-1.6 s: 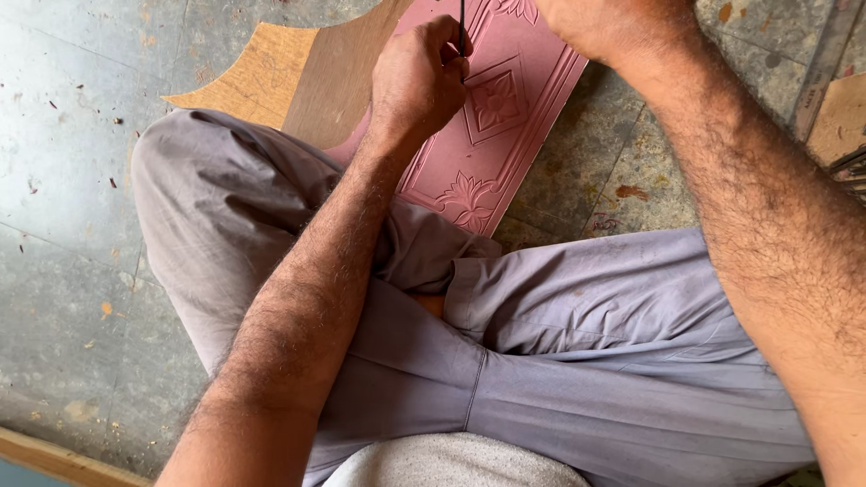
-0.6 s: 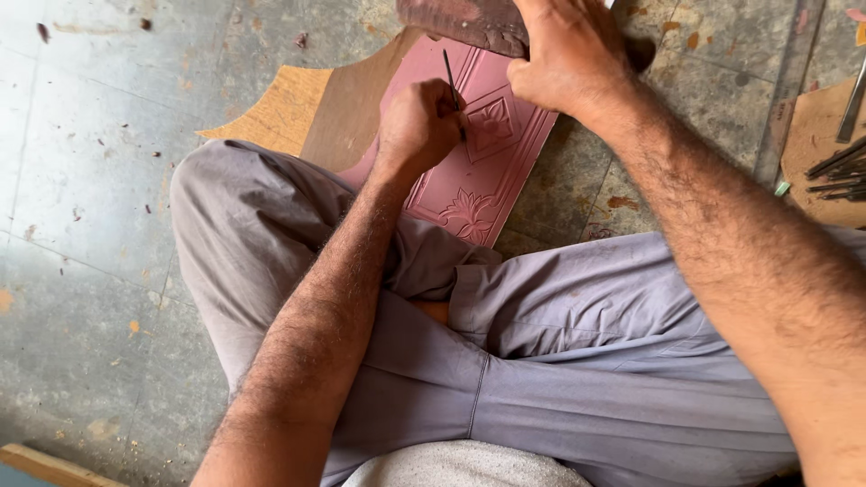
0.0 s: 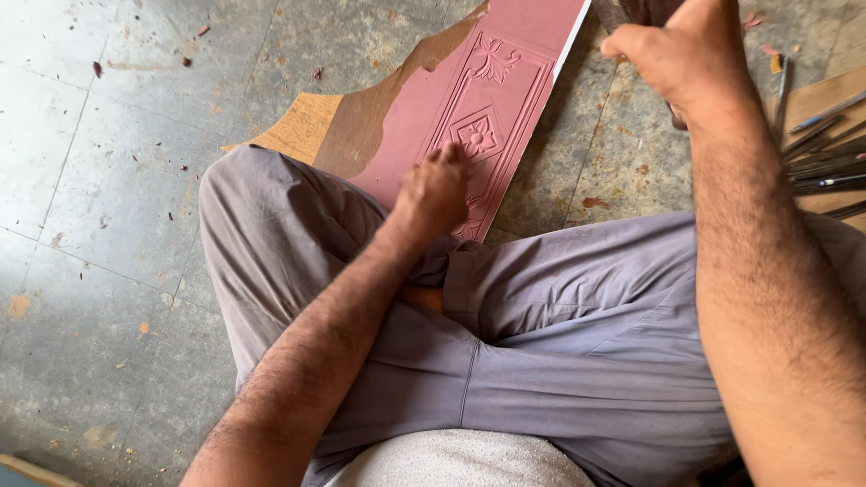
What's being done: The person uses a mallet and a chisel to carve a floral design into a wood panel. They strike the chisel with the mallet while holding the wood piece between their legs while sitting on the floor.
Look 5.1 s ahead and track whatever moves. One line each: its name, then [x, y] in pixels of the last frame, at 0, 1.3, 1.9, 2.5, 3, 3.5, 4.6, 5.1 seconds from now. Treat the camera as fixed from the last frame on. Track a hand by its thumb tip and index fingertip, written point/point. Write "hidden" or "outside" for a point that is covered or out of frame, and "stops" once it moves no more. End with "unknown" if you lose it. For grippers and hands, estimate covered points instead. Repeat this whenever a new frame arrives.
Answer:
thin metal chisel: [453, 152] [419, 134] [449, 117] [489, 95] [525, 105] [522, 111] stops
dark wooden mallet: [647, 20] [546, 109] [551, 101] [628, 76] [614, 72] [579, 86] [584, 87] [610, 84]
left hand: [458, 191]/[461, 181] [417, 150]/[405, 150] [451, 170]/[445, 164] [472, 100]/[477, 112] [509, 123]/[509, 123] [511, 125]/[507, 126] stops
right hand: [609, 52]/outside [523, 135]/[544, 118] [525, 122]/[546, 105] [586, 105]/[625, 67] [574, 100]/[619, 63] [566, 124]/[605, 81] [565, 123]/[601, 68] [572, 105]/[619, 48]

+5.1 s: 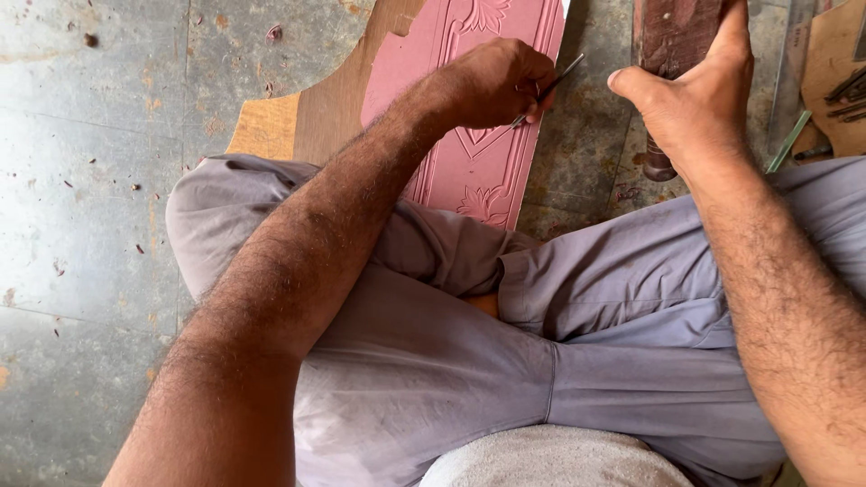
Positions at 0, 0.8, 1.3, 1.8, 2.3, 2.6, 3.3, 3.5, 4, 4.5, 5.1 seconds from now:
thin metal chisel: [548, 89] [543, 92] [545, 97] [541, 98] [542, 97] [537, 101] [535, 100] [536, 102] [530, 105] stops
dark wooden mallet: [677, 43] [667, 48] [616, 59] [609, 61] [664, 50] [601, 60] [615, 55] [638, 54] [618, 53] [603, 57] [591, 56]
left hand: [535, 106]/[532, 112] [523, 99]/[529, 115] [531, 100]/[528, 119] [535, 102]/[531, 116] [526, 105]/[526, 120] [529, 109]/[526, 121] [517, 105]/[521, 123] [522, 114]/[524, 124] [511, 116]/[522, 127] [519, 115]/[515, 126] [509, 115]/[518, 127]
right hand: [624, 76]/outside [618, 82]/[683, 3] [606, 102]/[647, 43] [608, 100]/[651, 29] [610, 87]/[665, 17] [604, 106]/[639, 38] [598, 106]/[641, 47] [595, 108]/[637, 44] [593, 109]/[634, 48] stops

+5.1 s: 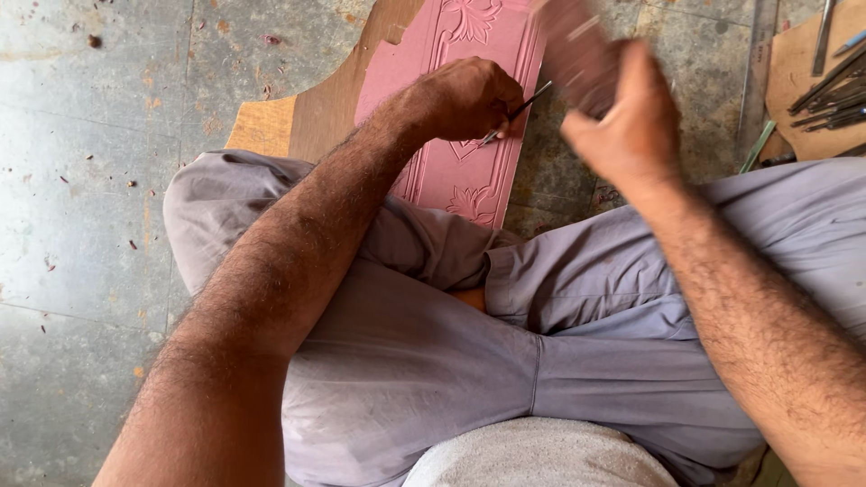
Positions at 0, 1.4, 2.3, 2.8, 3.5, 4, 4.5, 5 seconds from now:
thin metal chisel: [520, 110] [511, 119] [500, 120] [498, 120] [490, 127] [481, 132] [473, 114] [490, 127]
dark wooden mallet: [582, 61] [565, 70] [551, 72] [562, 67] [554, 71] [542, 74] [574, 50] [651, 14]
left hand: [503, 118]/[510, 130] [495, 116]/[498, 128] [486, 119]/[494, 130] [482, 130]/[485, 138] [472, 135]/[480, 139] [469, 139]/[476, 147] [466, 129]/[469, 135] [484, 179]/[489, 170]
right hand: [582, 109]/[619, 52] [572, 113]/[605, 63] [559, 119]/[590, 71] [554, 117]/[590, 67] [545, 127]/[576, 74] [537, 128]/[570, 73] [559, 113]/[594, 63] [607, 73]/[656, 15]

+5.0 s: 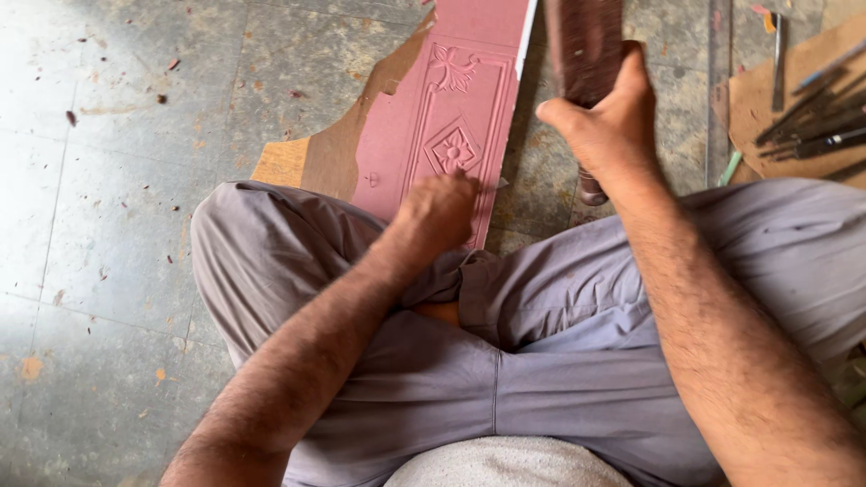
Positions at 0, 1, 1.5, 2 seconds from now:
thin metal chisel: [457, 157] [486, 180] [460, 122] [433, 62]
dark wooden mallet: [586, 57] outside [561, 14] outside
left hand: [456, 205]/[462, 197] [467, 199]/[465, 210] [464, 111]/[465, 123] [444, 71]/[443, 64]
right hand: [552, 108]/[592, 58] [567, 48]/outside [572, 67]/[585, 18] [545, 11]/outside

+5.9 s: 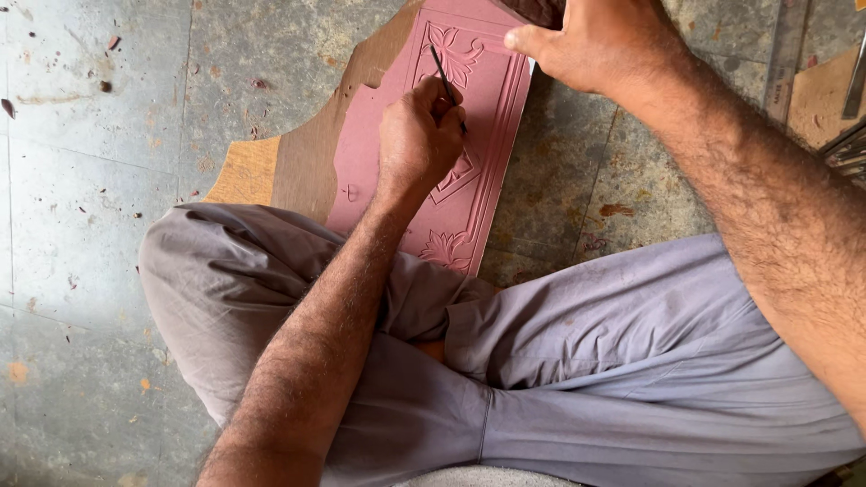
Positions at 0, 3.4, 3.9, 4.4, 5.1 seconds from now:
thin metal chisel: [448, 89] [469, 116] [472, 115] stops
dark wooden mallet: [539, 11] [505, 29] [514, 29] [524, 28] [559, 15]
left hand: [456, 111]/[456, 104] [476, 132]/[475, 124] [479, 134]/[478, 128] [482, 136]/[481, 131] [483, 139]/[482, 134]
right hand: [519, 48]/[555, 12] [540, 46]/[568, 13] unknown

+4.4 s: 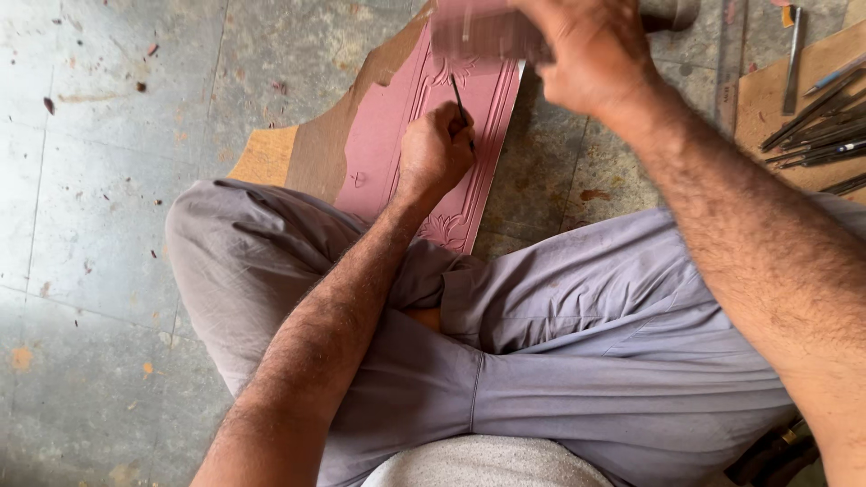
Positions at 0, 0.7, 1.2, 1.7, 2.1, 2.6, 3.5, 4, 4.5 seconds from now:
thin metal chisel: [461, 111] [462, 114] [471, 115] [452, 109] [407, 75] [421, 69] [428, 69] stops
dark wooden mallet: [503, 30] [533, 18] [522, 23] [534, 21] [541, 21] [532, 18] outside [464, 2] outside
left hand: [468, 130]/[466, 126] [468, 134]/[467, 130] [469, 134]/[472, 131] [458, 126]/[457, 120] [421, 91]/[422, 83] [429, 82]/[429, 75] [435, 82]/[435, 76] [435, 83]/[434, 80] [433, 88]/[435, 85]
right hand: [536, 69]/outside [516, 62]/outside [533, 79]/outside [541, 67]/outside [535, 52]/[566, 7] [524, 27]/[550, 19] [510, 5]/[532, 11] [477, 31]/[489, 1] [487, 22]/outside

